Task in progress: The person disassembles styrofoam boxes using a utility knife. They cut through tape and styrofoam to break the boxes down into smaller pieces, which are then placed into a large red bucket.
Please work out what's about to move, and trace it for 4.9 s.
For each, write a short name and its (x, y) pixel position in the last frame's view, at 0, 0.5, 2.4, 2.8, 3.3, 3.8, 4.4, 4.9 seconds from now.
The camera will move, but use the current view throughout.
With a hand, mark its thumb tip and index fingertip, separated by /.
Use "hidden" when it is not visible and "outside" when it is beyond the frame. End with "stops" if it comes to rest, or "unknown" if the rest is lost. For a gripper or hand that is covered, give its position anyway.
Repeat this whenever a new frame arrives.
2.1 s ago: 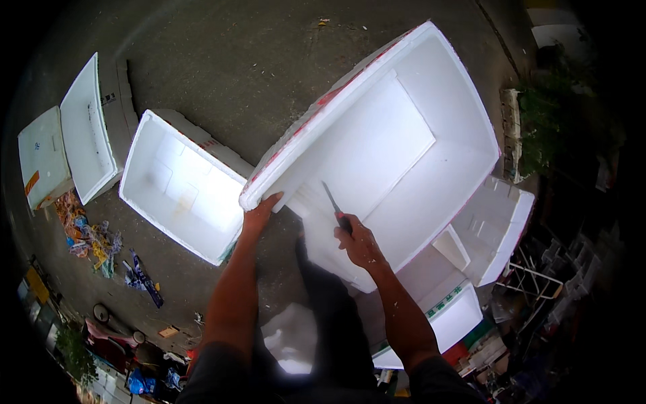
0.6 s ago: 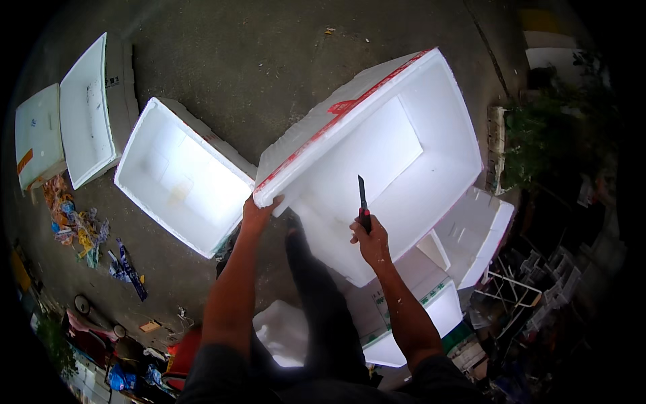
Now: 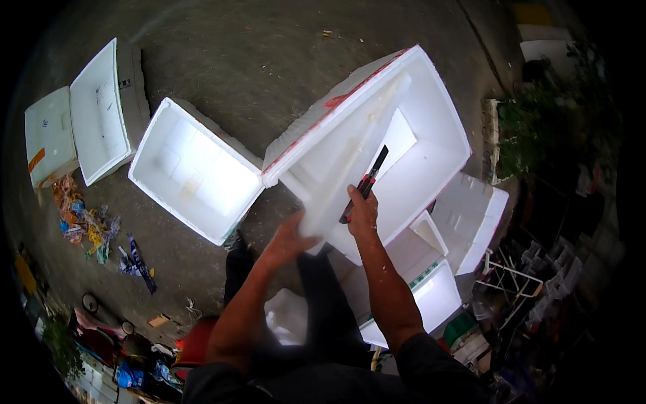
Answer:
red and black utility knife: (365, 184) (371, 182) (312, 141) (319, 150) (322, 129) (321, 135) (323, 123) (331, 120)
long white foam strip: (353, 157) (374, 153) (342, 119) (340, 121) (339, 117) (343, 114) stops
small white foam block: hidden (293, 228) (256, 271) stops
left hand: (319, 240)/(313, 215) (294, 244)/(298, 213) (259, 276)/(255, 261) stops
right hand: (350, 187)/(351, 188) (354, 185)/(355, 183) (302, 148)/(307, 152) (310, 152)/(310, 157) (309, 132)/(322, 140) (313, 139)/(317, 143) (313, 128)/(320, 124) (317, 124)/(331, 127)

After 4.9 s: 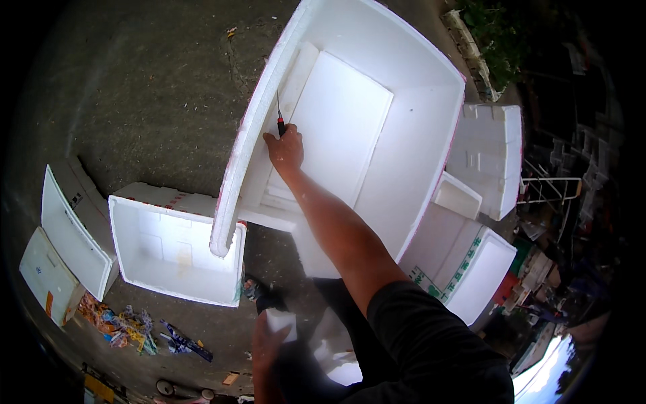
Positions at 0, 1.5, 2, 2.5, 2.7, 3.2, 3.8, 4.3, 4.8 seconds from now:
red and black utility knife: (281, 123) (283, 122) (295, 127) (336, 259) (327, 300) (347, 373) (397, 367) (419, 351) (428, 339)
small white foam block: (282, 324) (283, 319) (283, 321) (289, 307) (292, 321) (320, 377) (387, 368) (415, 346) (409, 342)
left hand: (288, 329)/(274, 312) (289, 324)/(277, 307) (289, 326)/(276, 309) (294, 317)/(278, 295) (301, 334)/(281, 308) (324, 393)/(311, 367) (383, 373)/(378, 359) (417, 349)/(411, 334) (407, 348)/(398, 329)
right hand: (267, 136)/(286, 130) (267, 135)/(278, 137) (282, 138)/(288, 144) (331, 271)/(332, 269) (325, 322)/(325, 305) (333, 383)/(334, 374) (393, 376)/(395, 362) (415, 363)/(416, 350) (424, 352)/(424, 338)

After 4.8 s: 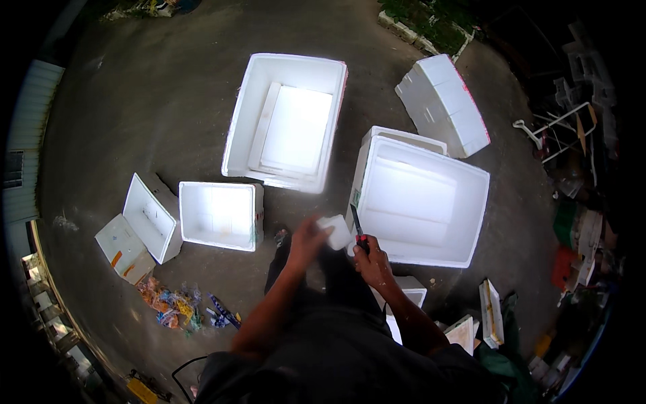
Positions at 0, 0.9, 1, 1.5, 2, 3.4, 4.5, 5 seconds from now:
red and black utility knife: (361, 238) (322, 217) (315, 214) (297, 221) (298, 222) (306, 212) (349, 243) (346, 244)
small white foam block: (334, 231) (296, 223) (293, 220) (281, 215) (283, 215) (286, 220) (267, 173) (274, 174)
small white foam block: (352, 247) (309, 226) (304, 224) hidden hidden (296, 235) (331, 254) (330, 253)
left hand: (327, 232)/(321, 218) (284, 218)/(290, 213) (283, 216)/(290, 212) (279, 212)/(281, 219) (281, 213)/(285, 211) (286, 220)/(287, 207) (267, 179)/(269, 167) (269, 185)/(272, 176)
right hand: (356, 248)/(361, 241) (312, 231)/(317, 222) (309, 228)/(313, 221) (295, 233)/(301, 221) (296, 235)/(303, 228) (289, 223)/(298, 218) (331, 251)/(337, 245) (330, 254)/(334, 246)

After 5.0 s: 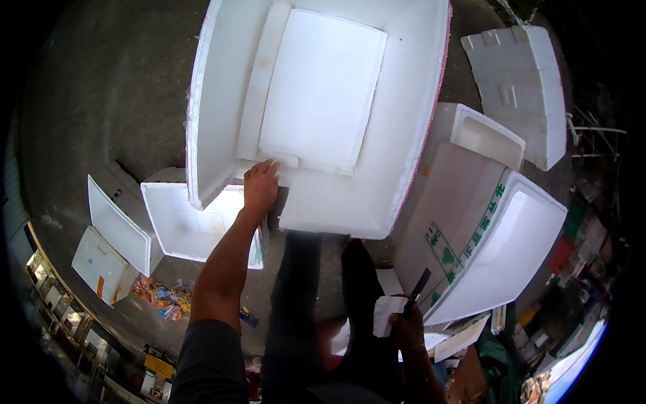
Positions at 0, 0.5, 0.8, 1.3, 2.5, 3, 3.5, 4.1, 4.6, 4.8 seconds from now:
red and black utility knife: (411, 302) (405, 299) (405, 295) (400, 292) (396, 264) (394, 275) (396, 274) (392, 274) (385, 274) (378, 283)
small white foam block: (388, 315) (383, 311) (384, 308) (379, 305) (337, 170) (346, 172) (347, 169) (348, 170) (334, 171) (334, 171)
left hand: (274, 179)/(278, 163) (285, 177)/(290, 167) (285, 169)/(286, 168) (281, 170)/(280, 158) (335, 181)/(330, 158) (336, 179)/(340, 167) (336, 176)/(340, 170) (335, 176)/(334, 169) (281, 151)/(280, 142) (279, 170)/(276, 160)
right hand: (390, 320)/(391, 300) (387, 315)/(387, 298) (386, 313)/(386, 298) (382, 309)/(383, 299) (376, 273)/(377, 261) (374, 282)/(372, 271) (379, 281)/(375, 273) (374, 282)/(371, 273) (369, 285)/(367, 277) (363, 298)/(362, 288)

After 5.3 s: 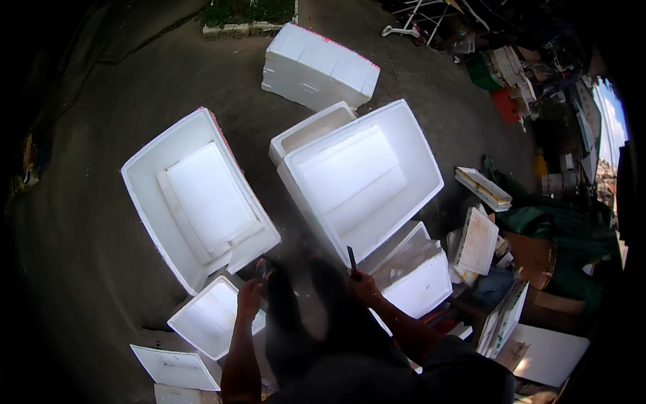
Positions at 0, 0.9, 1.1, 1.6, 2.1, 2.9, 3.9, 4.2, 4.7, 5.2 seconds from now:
red and black utility knife: (354, 271) (374, 275) (367, 275) (372, 268) (377, 259) (453, 267) (468, 238) (467, 243) (439, 261) (374, 259)
white foam box with green-printed tape: (358, 182) (361, 175) (353, 178) (367, 164) (374, 160) (375, 167) (394, 174) (397, 176) (399, 168) (367, 186)
green-printed clear tape: (325, 219) (325, 219) (325, 219) (325, 219) (325, 219) (415, 221) (429, 240) (423, 250) (392, 267) (328, 257)
left hand: (258, 286)/(255, 282) (339, 261)/(328, 248) (343, 260)/(333, 247) (348, 240)/(333, 230) (351, 244)/(337, 233) (337, 251)/(321, 240) (288, 254)/(290, 235) (283, 241)/(287, 222) (273, 161)/(283, 131) (351, 216)/(339, 223)
right hand: (344, 280)/(347, 280) (369, 280)/(368, 279) (363, 279)/(362, 277) (357, 257)/(358, 253) (372, 265)/(370, 266) (449, 263)/(447, 266) (464, 240)/(464, 238) (462, 248)/(460, 245) (432, 270)/(430, 270) (368, 265)/(366, 269)

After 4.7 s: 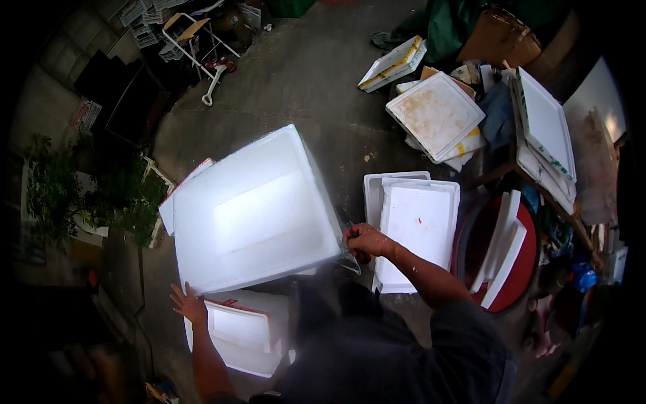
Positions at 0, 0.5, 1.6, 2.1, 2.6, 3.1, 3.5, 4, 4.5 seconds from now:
red and black utility knife: (350, 231) (310, 281) (284, 240) (358, 199) (425, 163) (294, 202) (291, 205) (295, 225) (398, 196)
white foam box with green-printed tape: (260, 210) (269, 236) (227, 240) (224, 245) (225, 240) (235, 237) (233, 238) (240, 229) (273, 213)
green-printed clear tape: (348, 258) (305, 292) (272, 227) (327, 194) (356, 161) (299, 211) (300, 204) (309, 214) (364, 176)
left hand: (202, 302)/(189, 289) (273, 270)/(283, 274) (240, 285)/(241, 284) (226, 306)/(219, 301) (203, 326)/(196, 314) (208, 322)/(201, 307) (208, 323)/(201, 308) (232, 267)/(221, 246) (253, 267)/(249, 253)
right hand: (350, 247)/(350, 248) (308, 290)/(311, 292) (281, 247)/(284, 236) (349, 189)/(350, 189) (420, 151)/(420, 151) (293, 207)/(290, 195) (281, 212)/(286, 207) (280, 232)/(285, 235) (400, 180)/(397, 179)

